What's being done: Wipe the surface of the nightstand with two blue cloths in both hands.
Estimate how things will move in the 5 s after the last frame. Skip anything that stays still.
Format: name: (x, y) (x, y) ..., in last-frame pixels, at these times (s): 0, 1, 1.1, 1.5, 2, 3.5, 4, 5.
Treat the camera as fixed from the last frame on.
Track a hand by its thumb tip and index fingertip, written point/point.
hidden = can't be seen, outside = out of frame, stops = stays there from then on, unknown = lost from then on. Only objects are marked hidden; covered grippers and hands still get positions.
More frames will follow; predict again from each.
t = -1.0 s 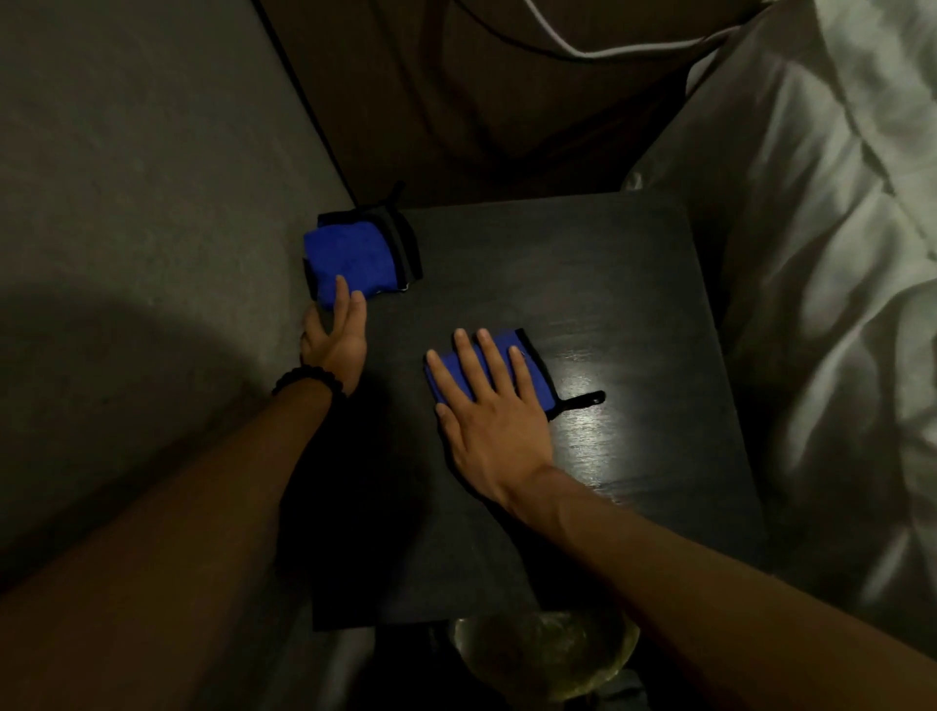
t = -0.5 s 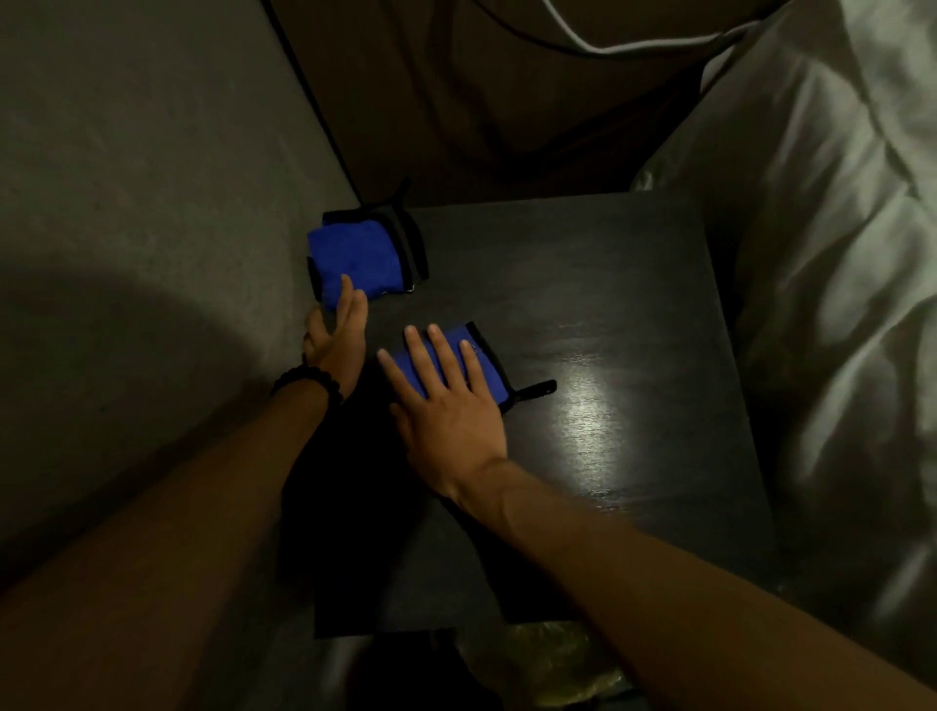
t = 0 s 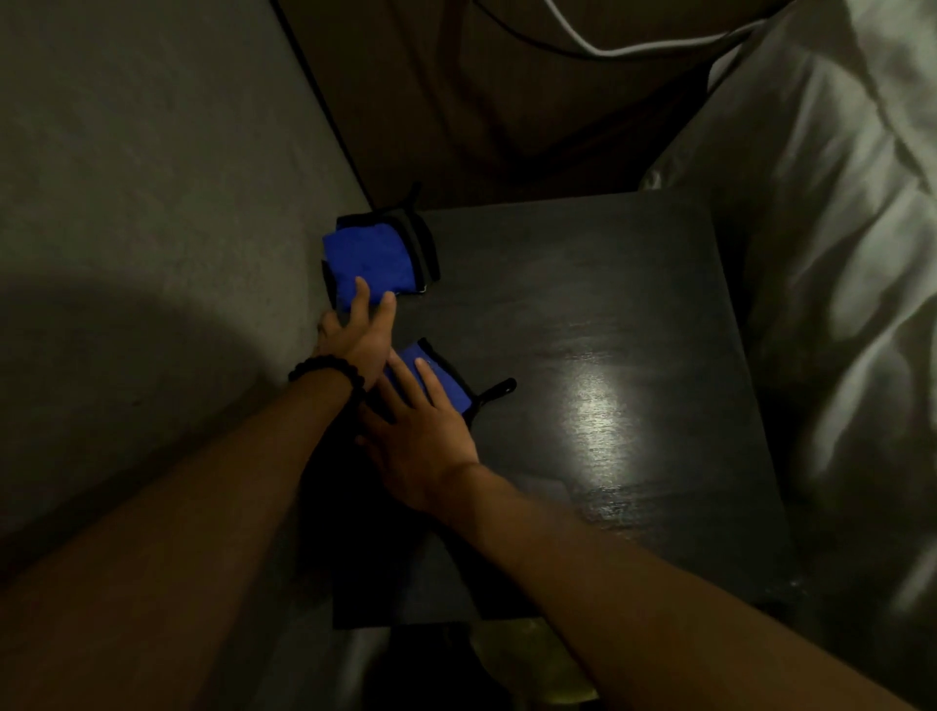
blue cloth with black trim: (417, 390) (408, 458) (414, 458) (438, 457) (482, 454) (708, 464) (704, 507) (610, 517)
left hand: (387, 294)/(354, 278) (405, 326)/(355, 277) stops
right hand: (360, 439)/(351, 387) (365, 513)/(331, 465) (373, 513)/(338, 467) (404, 514)/(368, 469) (445, 510)/(413, 460) (656, 496)/(647, 438) (650, 544)/(636, 484) (536, 578)/(523, 498)

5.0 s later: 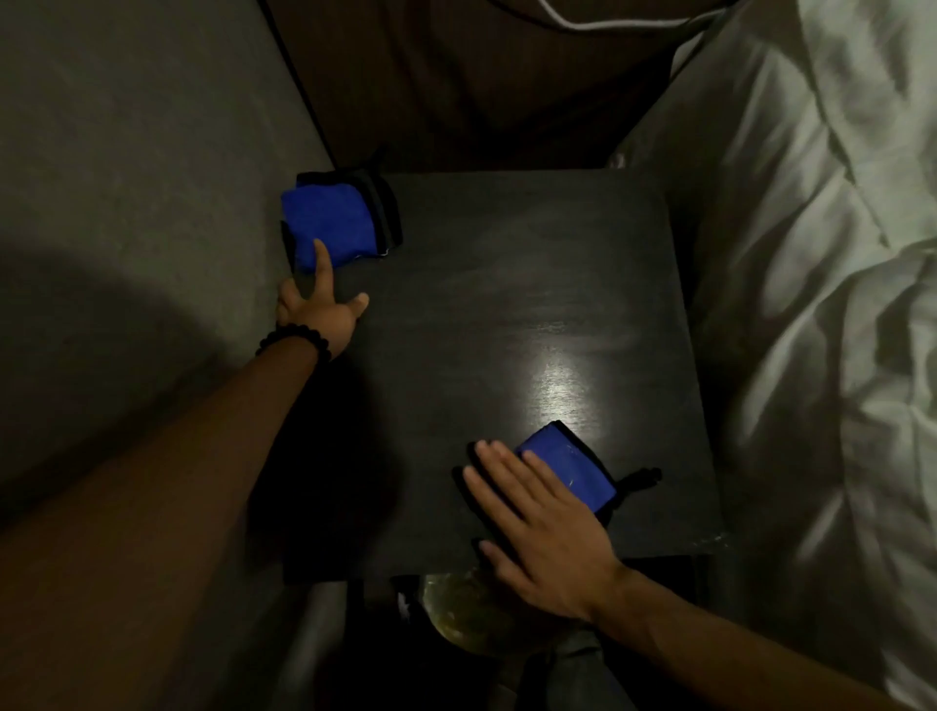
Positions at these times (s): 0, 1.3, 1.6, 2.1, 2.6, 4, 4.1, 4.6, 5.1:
blue cloth with black trim: (556, 478) (330, 472) (317, 485) (411, 431) (467, 221) (441, 202) stops
left hand: (364, 291)/(312, 240) (362, 291)/(310, 240) (362, 291)/(310, 240) (351, 281)/(317, 242) (372, 243)/(354, 209) (391, 250)/(364, 193) (394, 245)/(365, 187) (389, 242)/(366, 186) (387, 264)/(361, 218)
right hand: (484, 535)/(475, 460) (297, 553)/(262, 492) (309, 569)/(270, 511) (428, 466)/(390, 439) (487, 231)/(469, 221) (409, 252)/(419, 197) (407, 245)/(415, 187) (392, 230)/(401, 177) (415, 267)/(423, 211)

